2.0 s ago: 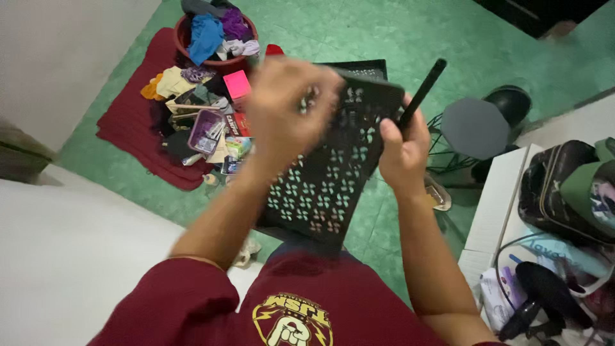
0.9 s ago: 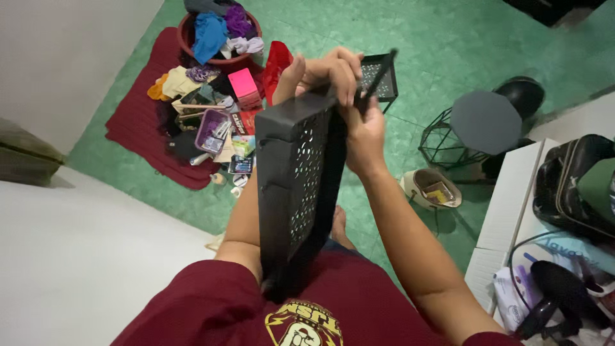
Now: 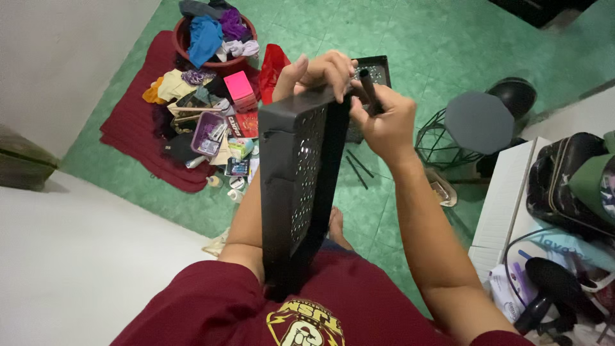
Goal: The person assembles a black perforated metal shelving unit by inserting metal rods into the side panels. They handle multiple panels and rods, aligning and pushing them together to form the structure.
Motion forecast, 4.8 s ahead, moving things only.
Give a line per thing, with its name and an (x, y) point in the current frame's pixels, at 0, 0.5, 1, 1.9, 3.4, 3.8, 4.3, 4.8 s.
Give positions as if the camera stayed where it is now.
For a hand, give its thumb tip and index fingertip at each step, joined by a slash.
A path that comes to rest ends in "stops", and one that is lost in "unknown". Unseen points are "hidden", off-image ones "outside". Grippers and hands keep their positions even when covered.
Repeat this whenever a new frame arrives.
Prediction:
black metal rod: (372, 100) (366, 94) (360, 93) (380, 101) (357, 102) (360, 101) (387, 105) (388, 103)
left hand: (302, 56)/(333, 100) (310, 62)/(341, 101) (320, 67)/(347, 102) (316, 63)/(346, 99) (318, 64)/(346, 96) (316, 64)/(345, 100) (299, 62)/(334, 96) (298, 63)/(332, 99)
right hand: (354, 99)/(355, 82) (352, 99)/(358, 89) (348, 99)/(359, 96) (353, 97)/(357, 96) (350, 99)/(359, 98) (350, 97)/(363, 101) (357, 100)/(358, 94) (363, 96)/(368, 96)

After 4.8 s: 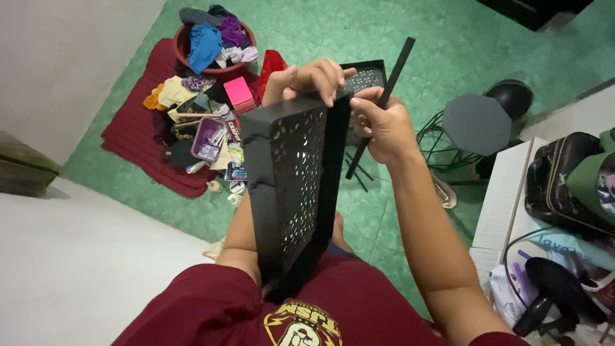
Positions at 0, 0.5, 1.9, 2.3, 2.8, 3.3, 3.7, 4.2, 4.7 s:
black perforated metal shelf tray: (297, 187) (293, 187) (302, 194) (304, 195) (308, 196) (317, 202) (328, 202) (326, 174) (336, 183)
black metal rod: (381, 108) (384, 102) (363, 109) (362, 109) (377, 106) (379, 116) (384, 118) (455, 168) (468, 152)
left hand: (289, 72)/(324, 106) (280, 72)/(319, 107) (303, 73)/(333, 107) (320, 84)/(342, 114) (312, 74)/(343, 103) (351, 84)/(365, 111) (339, 123)/(358, 121) (345, 117)/(339, 109) (360, 125)/(354, 117)
right hand: (356, 101)/(361, 102) (355, 98)/(363, 99) (350, 108)/(353, 103) (352, 109)/(358, 105) (354, 110)/(355, 104) (363, 118)/(365, 117) (364, 116)/(364, 113) (460, 138)/(445, 145) (494, 123)/(476, 161)

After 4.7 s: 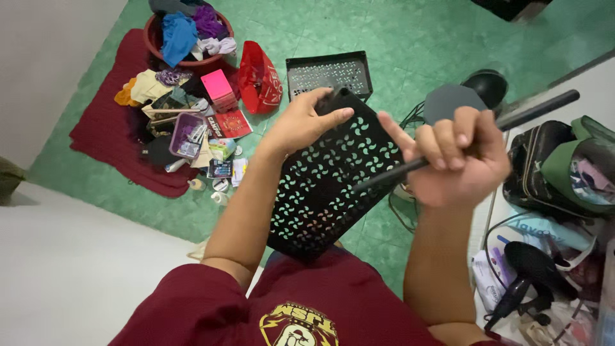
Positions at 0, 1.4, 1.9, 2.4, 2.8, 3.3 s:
black perforated metal shelf tray: (327, 175) (336, 172) (344, 180) stops
black metal rod: (461, 142) (448, 149) (459, 151) (448, 156) (426, 166) (438, 155)
left hand: (351, 114)/(345, 106) (352, 155)/(348, 138) (368, 168)/(360, 154) (372, 186)/(360, 175) (368, 193)/(359, 185) (355, 173)/(355, 172)
right hand: (488, 112)/(469, 151) (468, 115)/(453, 149) (479, 122)/(462, 153) (434, 144)/(422, 162) (400, 159)/(389, 173) (410, 144)/(394, 156)

